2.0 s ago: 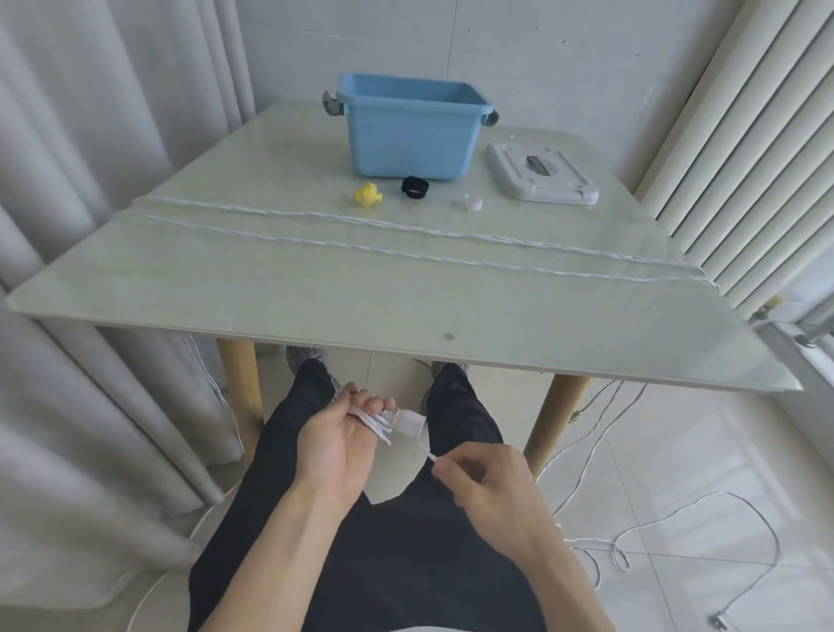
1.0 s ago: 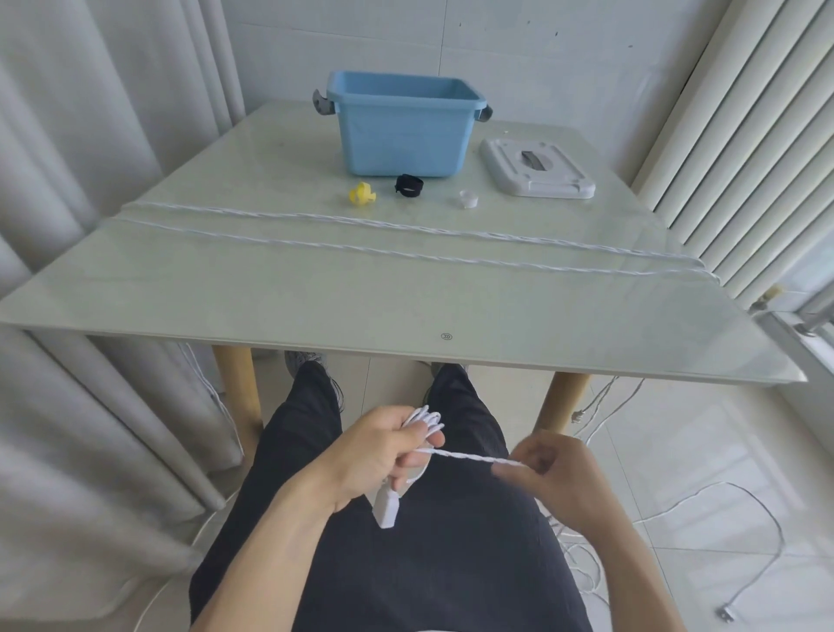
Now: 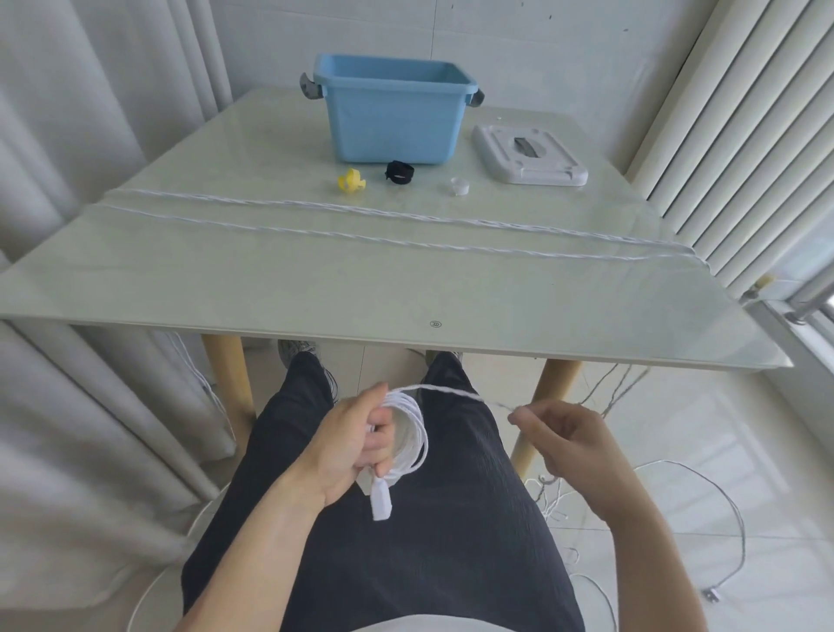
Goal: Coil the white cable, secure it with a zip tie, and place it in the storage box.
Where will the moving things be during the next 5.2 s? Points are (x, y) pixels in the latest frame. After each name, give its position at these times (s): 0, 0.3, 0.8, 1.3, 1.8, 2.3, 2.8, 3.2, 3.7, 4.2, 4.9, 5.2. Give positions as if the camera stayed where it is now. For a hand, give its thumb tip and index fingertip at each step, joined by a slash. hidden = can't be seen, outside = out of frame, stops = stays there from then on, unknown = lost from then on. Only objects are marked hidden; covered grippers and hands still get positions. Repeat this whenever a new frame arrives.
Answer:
white cable with plug: (401, 433) (386, 419) (373, 411) (413, 420) (418, 451) (427, 465) (397, 412) (378, 407) (392, 399) (401, 423) (421, 453) (417, 436)
left hand: (390, 384)/(362, 420) (353, 374)/(344, 407) (343, 377)/(358, 381) (428, 405)/(427, 427) (462, 443)/(411, 462) (435, 402)/(402, 441) (357, 369)/(354, 402) (349, 375)/(365, 372) (412, 395)/(414, 402) (419, 407)/(403, 436) (427, 411)/(387, 455) (404, 385)/(376, 438)
right hand: (513, 408)/(513, 428) (487, 428)/(496, 444) (438, 459)/(446, 462) (428, 441)/(433, 480) (437, 452)/(462, 447) (443, 400)/(470, 444) (475, 405)/(478, 442) (463, 430)/(465, 454) (420, 441)/(425, 465) (432, 467)/(457, 459) (461, 409)/(470, 444) (435, 445)/(459, 451)

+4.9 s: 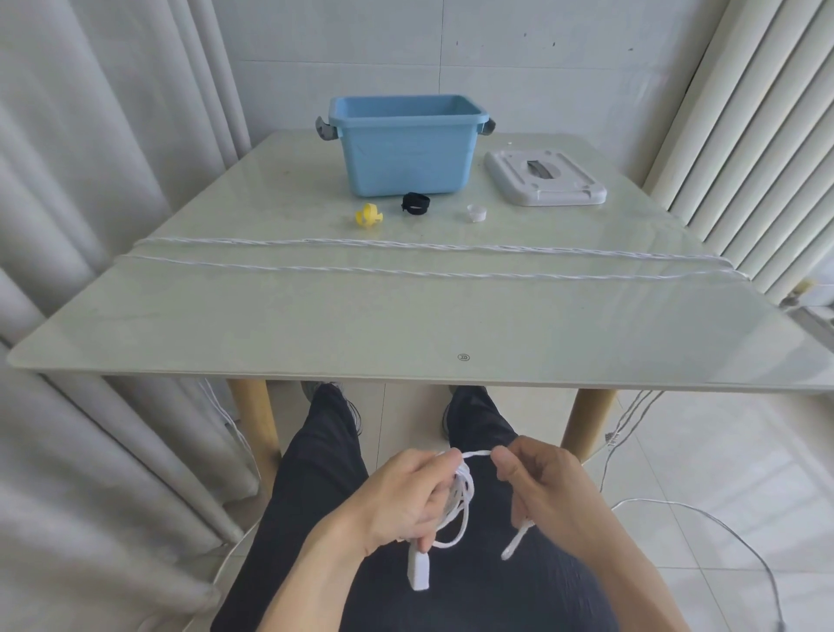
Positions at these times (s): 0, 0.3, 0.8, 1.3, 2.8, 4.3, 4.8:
white cable with plug: (455, 495) (449, 477) (396, 444) (365, 444) (431, 492) (451, 478) (417, 478)
left hand: (458, 449)/(419, 499) (433, 422)/(406, 481) (347, 409)/(358, 436) (324, 413)/(332, 442) (425, 435)/(407, 480) (460, 454)/(450, 511) (398, 423)/(365, 477)
right hand: (494, 446)/(506, 483) (469, 486)/(495, 491) (529, 483)/(513, 476) (565, 444)/(586, 478) (462, 444)/(486, 492) (440, 497)/(483, 480) (476, 460)/(486, 491)

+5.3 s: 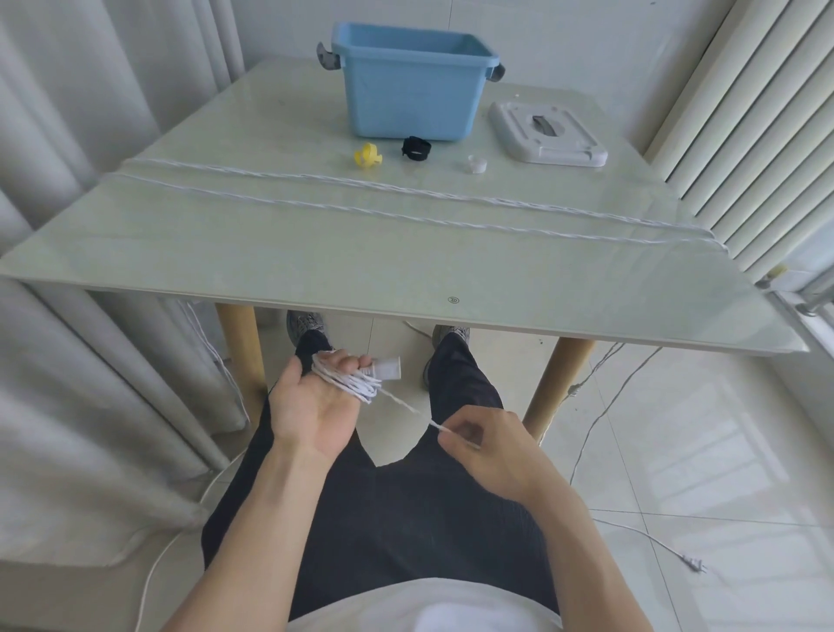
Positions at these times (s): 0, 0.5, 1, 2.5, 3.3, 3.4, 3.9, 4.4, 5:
white cable with plug: (352, 381) (411, 398) (393, 413) (400, 389) (393, 399) (391, 397) (355, 382) (418, 410) (436, 448)
left hand: (305, 352)/(326, 357) (423, 389)/(425, 412) (419, 424)/(380, 435) (409, 364)/(390, 402) (370, 349)/(360, 396) (360, 351)/(352, 395) (332, 348)/(345, 354) (436, 372)/(438, 409) (470, 398)/(452, 459)
right hand: (444, 432)/(440, 437) (424, 426)/(414, 430) (468, 422)/(480, 421) (450, 388)/(447, 406) (447, 393)/(443, 414) (435, 405)/(431, 432) (446, 431)/(442, 440) (434, 418)/(426, 430) (434, 419)/(466, 417)

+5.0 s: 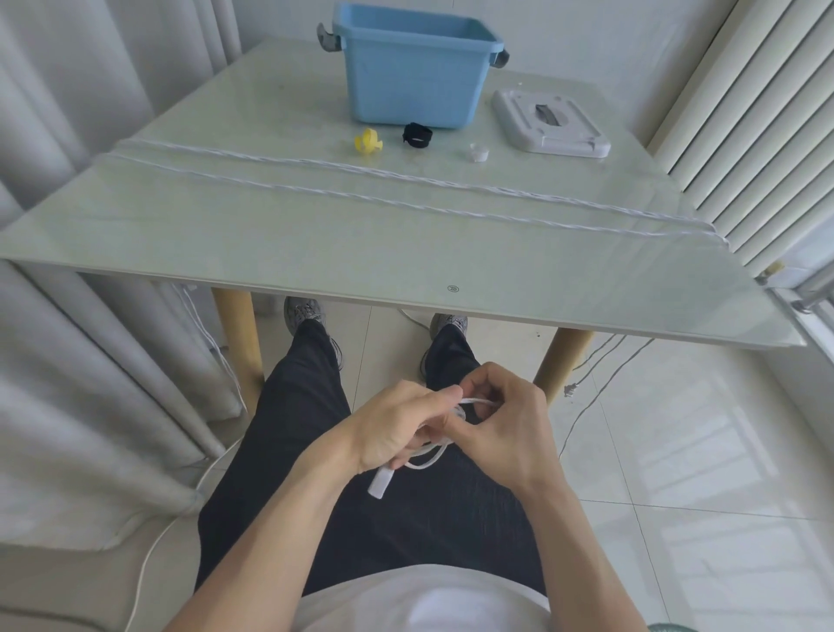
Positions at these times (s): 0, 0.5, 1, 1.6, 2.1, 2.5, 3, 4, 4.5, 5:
white cable with plug: (433, 437) (408, 387) (363, 376) (419, 429) (394, 386) (357, 364) (412, 388) (380, 381) (370, 373) (413, 380)
left hand: (468, 386)/(449, 448) (378, 344)/(377, 377) (354, 344)/(366, 352) (435, 372)/(423, 443) (379, 330)/(358, 382) (327, 333)/(343, 340) (426, 394)/(422, 400) (349, 345)/(366, 360) (354, 338)/(369, 347) (435, 384)/(424, 388)
right hand: (431, 408)/(463, 406) (464, 368)/(470, 405) (414, 440)/(416, 443) (405, 414)/(464, 407) (463, 377)/(474, 413) (432, 405)/(437, 414) (416, 432)/(407, 436) (443, 390)/(440, 409) (416, 423)/(422, 452) (416, 435)/(423, 443)

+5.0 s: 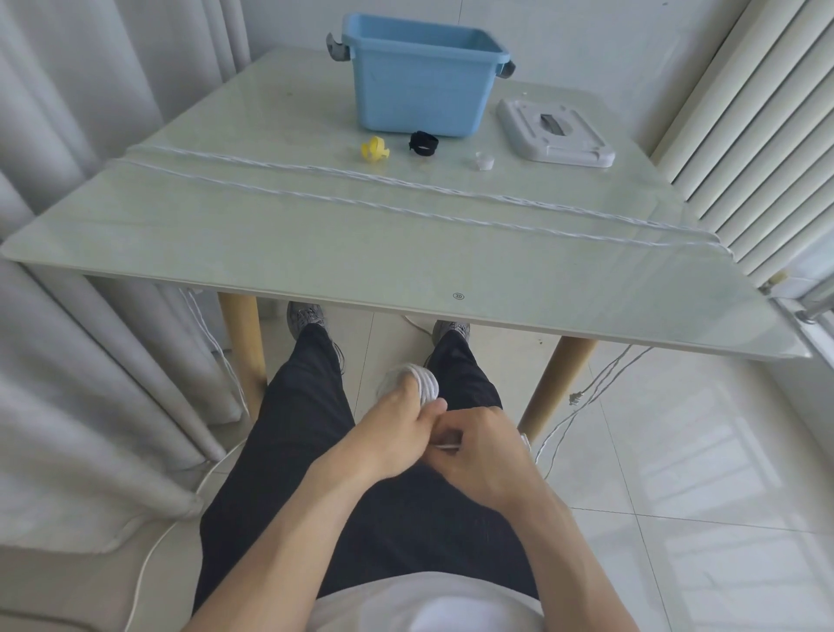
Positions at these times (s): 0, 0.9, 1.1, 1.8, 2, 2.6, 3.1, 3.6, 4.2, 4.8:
white cable with plug: (417, 387) (414, 415) (407, 414) (431, 419) (433, 385) (524, 243) (521, 177) (494, 141) (419, 53) (425, 55)
black hook-and-loop cable tie: (424, 143) (424, 143) (424, 143) (424, 143) (424, 143) (424, 143) (424, 143) (424, 143) (425, 142) (447, 145)
left hand: (439, 392)/(428, 396) (445, 417)/(402, 434) (433, 412)/(396, 434) (433, 378)/(397, 409) (421, 343)/(405, 388) (502, 215)/(509, 269) (522, 127)/(536, 154) (509, 95)/(509, 112) (434, 26)/(401, 42) (440, 41)/(409, 59)
right hand: (419, 442)/(426, 451) (476, 445)/(486, 444) (498, 446)/(495, 438) (461, 378)/(434, 409) (465, 370)/(422, 392) (563, 232)/(525, 264) (545, 130)/(530, 176) (504, 94)/(503, 136) (436, 137)/(433, 138) (446, 125)/(452, 127)

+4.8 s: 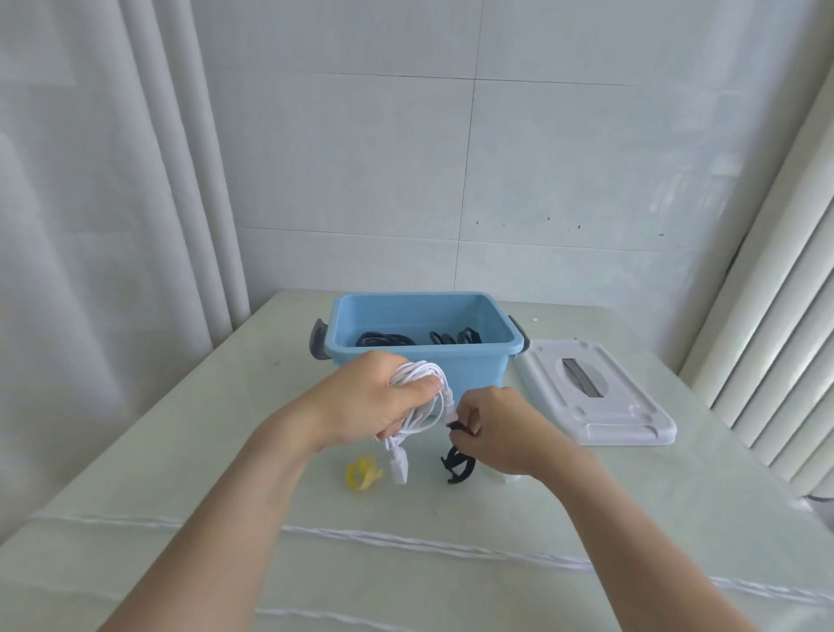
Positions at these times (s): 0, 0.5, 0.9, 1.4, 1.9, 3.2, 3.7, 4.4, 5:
white cable with plug: (420, 399) (415, 402) (430, 399) (431, 394) (431, 395) (418, 387) (430, 359) (448, 360) (447, 363)
black hook-and-loop cable tie: (459, 453) (465, 420) (471, 400) (478, 393) (488, 397) (467, 412) (462, 396) (480, 404) (477, 401)
black hook-and-loop cable tie: hidden hidden (463, 448) (454, 430) (467, 399) (443, 462) stops
left hand: (437, 380)/(398, 406) (437, 385)/(401, 412) (475, 419)/(417, 425) (457, 404)/(415, 416) (449, 366)/(434, 381) (421, 390)/(410, 406) (443, 351)/(436, 376) (478, 363)/(474, 377) (472, 376)/(479, 357)
right hand: (454, 429)/(463, 427) (435, 412)/(489, 423) (461, 411)/(489, 422) (452, 397)/(497, 408) (461, 426)/(503, 418) (457, 405)/(463, 415) (463, 372)/(460, 385) (457, 358)/(441, 372) (460, 343)/(432, 353)

